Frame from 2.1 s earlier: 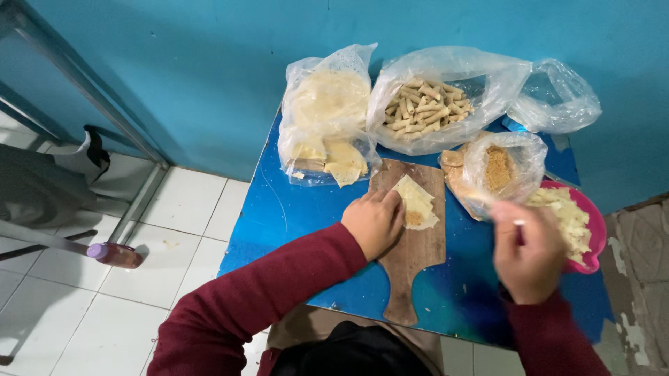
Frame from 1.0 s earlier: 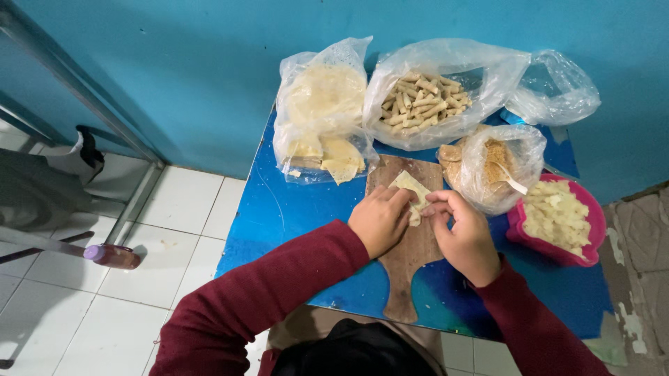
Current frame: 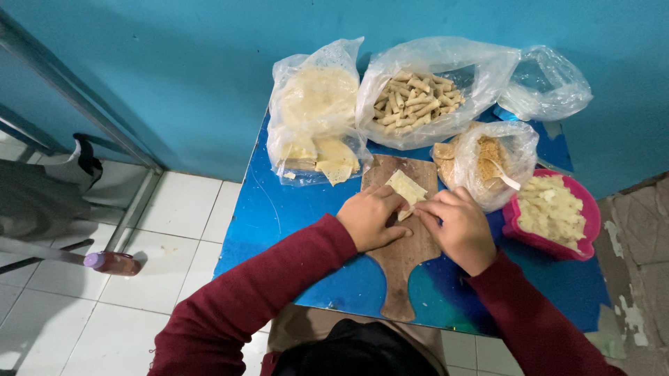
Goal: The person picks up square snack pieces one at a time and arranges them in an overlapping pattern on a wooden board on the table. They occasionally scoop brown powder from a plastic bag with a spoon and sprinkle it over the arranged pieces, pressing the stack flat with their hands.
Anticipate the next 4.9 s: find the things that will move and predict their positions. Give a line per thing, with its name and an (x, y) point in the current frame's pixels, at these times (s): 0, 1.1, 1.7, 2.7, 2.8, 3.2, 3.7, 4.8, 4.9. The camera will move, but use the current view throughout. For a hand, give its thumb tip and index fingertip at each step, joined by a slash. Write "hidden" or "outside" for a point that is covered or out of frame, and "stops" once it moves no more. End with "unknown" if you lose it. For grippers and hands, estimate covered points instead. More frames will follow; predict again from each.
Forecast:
pale yellow pastry wrapper: (407, 191) (406, 186) (404, 187) (401, 185) (401, 184) (382, 182) (417, 106) hidden hidden
pale yellow pastry wrapper: hidden hidden (400, 203) (400, 203) (400, 203) (400, 203) (400, 203) (401, 225) (395, 227)
left hand: (405, 229)/(401, 209) (403, 204)/(401, 199) (398, 195)/(398, 192) (390, 194)/(394, 188) (392, 192)/(394, 187) (380, 203)/(371, 185) (379, 201)/(367, 191) (385, 221)/(385, 197) (380, 224)/(383, 198)
right hand: (418, 214)/(417, 206) (414, 202)/(412, 199) (409, 200)/(414, 194) (408, 192)/(406, 184) (409, 195)/(404, 187) (395, 193)/(386, 178) (428, 109)/(428, 105) (525, 160)/(517, 157) (531, 160)/(522, 157)

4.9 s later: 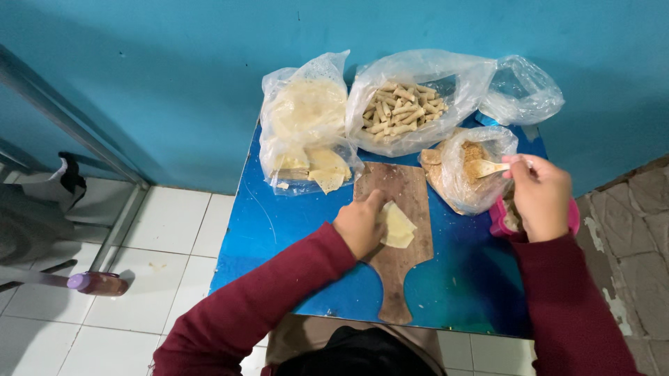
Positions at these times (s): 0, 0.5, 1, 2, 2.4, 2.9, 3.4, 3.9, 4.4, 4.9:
small white plastic spoon: (495, 167) (496, 168) (488, 185) (403, 238) (415, 223) (474, 170) (483, 177) stops
pale yellow pastry wrapper: (397, 226) (394, 227) (394, 227) (388, 224) (388, 227) (395, 222) (391, 220) (390, 214) (397, 213) (399, 213)
left hand: (384, 224)/(385, 200) (381, 231)/(375, 217) (377, 233)/(372, 218) (370, 227)/(371, 211) (373, 228)/(374, 213) (386, 218)/(382, 211) (378, 229)/(382, 213) (382, 229)/(389, 222) (396, 236)/(392, 224) (392, 219)/(392, 210)
right hand: (515, 161)/(507, 158) (519, 162)/(509, 162) (529, 183)/(514, 183) (421, 265)/(403, 248) (434, 249)/(425, 237) (452, 207)/(463, 180) (399, 231)/(406, 227) (404, 221)/(400, 213) (403, 224)/(403, 221) (403, 220)/(409, 216)

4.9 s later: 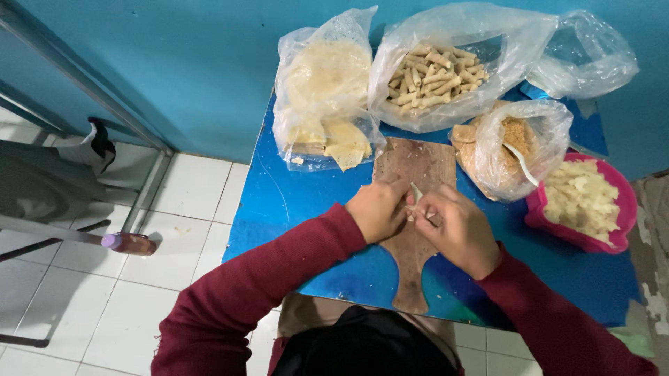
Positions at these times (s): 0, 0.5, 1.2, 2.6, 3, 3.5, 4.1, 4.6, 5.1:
small white plastic spoon: (522, 165) (522, 165) (522, 165) (522, 165) (517, 165) (511, 165) (529, 152) (533, 150) (466, 191)
pale yellow pastry wrapper: (414, 204) (409, 201) (409, 203) (413, 181) hidden hidden hidden hidden hidden
left hand: (406, 210)/(405, 200) (401, 215)/(400, 208) (398, 211)/(399, 203) (382, 206)/(379, 194) (373, 203)/(372, 200) (381, 207)/(376, 198) (381, 211)/(377, 200) (385, 208)/(379, 199) (384, 209)/(375, 204)
right hand: (417, 213)/(425, 208) (412, 218)/(415, 213) (413, 216)/(415, 209) (424, 188)/(422, 183) (456, 114)/(464, 90) (501, 191)/(508, 165) (563, 147)/(550, 145) (569, 149)/(557, 145) (507, 190)/(489, 190)

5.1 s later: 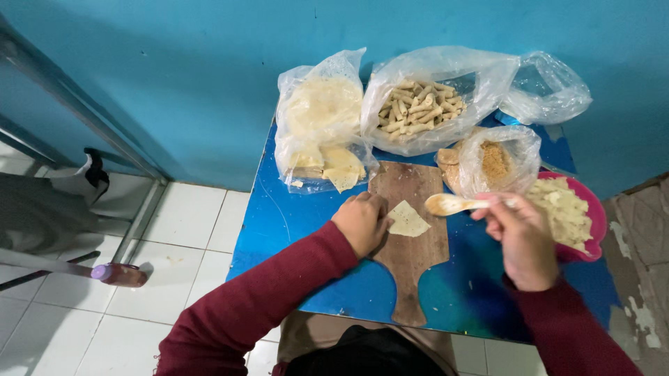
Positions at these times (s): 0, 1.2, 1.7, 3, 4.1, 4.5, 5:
small white plastic spoon: (460, 205) (509, 188) (514, 189) stops
left hand: (390, 220)/(382, 216) (398, 216)/(397, 205) (402, 216)/(402, 206) (406, 223)/(400, 215) (400, 214)/(397, 208) (395, 208)/(398, 206) (402, 211)/(402, 206)
right hand: (495, 200)/(480, 200) (470, 206)/(477, 185) (420, 222)/(424, 215) (416, 219)/(420, 216) (414, 218)/(411, 210) (413, 215)/(415, 211) (417, 210)/(417, 207)

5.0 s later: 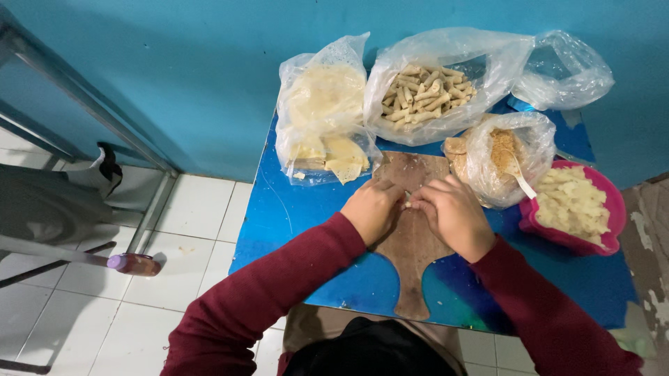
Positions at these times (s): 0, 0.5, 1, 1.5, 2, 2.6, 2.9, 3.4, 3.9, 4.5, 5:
pale yellow pastry wrapper: (407, 203) (403, 199) (405, 189) (441, 190) hidden hidden hidden hidden hidden hidden hidden
clear plastic bag of rolled snacks: (439, 88) (439, 88) (439, 88) (439, 88) (446, 89) (460, 47) (446, 87) (442, 81) stops
pale yellow pastry wrapper: (346, 159) (346, 159) (346, 159) (346, 159) (346, 159) (346, 159) (346, 159) (346, 159) (356, 140) (425, 218) (417, 167)
left hand: (400, 205)/(400, 199) (396, 202)/(396, 196) (395, 196)/(398, 181) (432, 181)/(423, 180) (431, 147)/(430, 131) (463, 51)/(468, 31) (436, 157)/(448, 134) (344, 182)/(347, 174) (345, 145)/(349, 139) (419, 203)/(429, 195) (404, 204)/(405, 127)
right hand: (415, 204)/(415, 201) (410, 202)/(411, 198) (424, 198)/(405, 182) (477, 232)/(475, 209) (472, 346)/(454, 329) (486, 332)/(473, 311) (476, 339)/(466, 315) (471, 324)/(464, 298) (471, 300)/(465, 272) (454, 228)/(454, 179) (430, 155)/(438, 132)

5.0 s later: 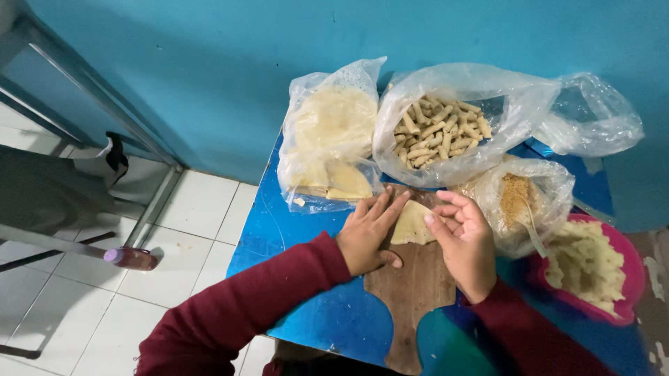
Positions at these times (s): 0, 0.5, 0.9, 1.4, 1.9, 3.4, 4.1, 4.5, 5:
pale yellow pastry wrapper: (416, 225) (407, 233) (411, 239) (414, 236) (413, 236) (411, 231) stops
thin stack of triangular pastry wrappers: (348, 182) (348, 182) (348, 182) (348, 182) (352, 182) (390, 254) (390, 287) (396, 277) (408, 259)
pale yellow pastry wrapper: hidden hidden hidden hidden hidden (359, 200) (354, 190) (353, 186) (343, 184)
left hand: (398, 268)/(406, 192) (394, 274)/(398, 196) (393, 261)/(404, 237) (379, 243)/(390, 227) (339, 190)/(338, 188) (377, 250)/(381, 228) (340, 201)/(339, 196) (333, 197)/(333, 179) (404, 244)/(416, 236)
right hand: (430, 220)/(441, 196) (419, 233)/(431, 204) (417, 239)/(428, 211) (425, 238)/(429, 207) (419, 239)/(419, 212) (405, 285)/(417, 227) (398, 288)/(392, 254) (405, 276)/(404, 244) (422, 247)/(425, 227)

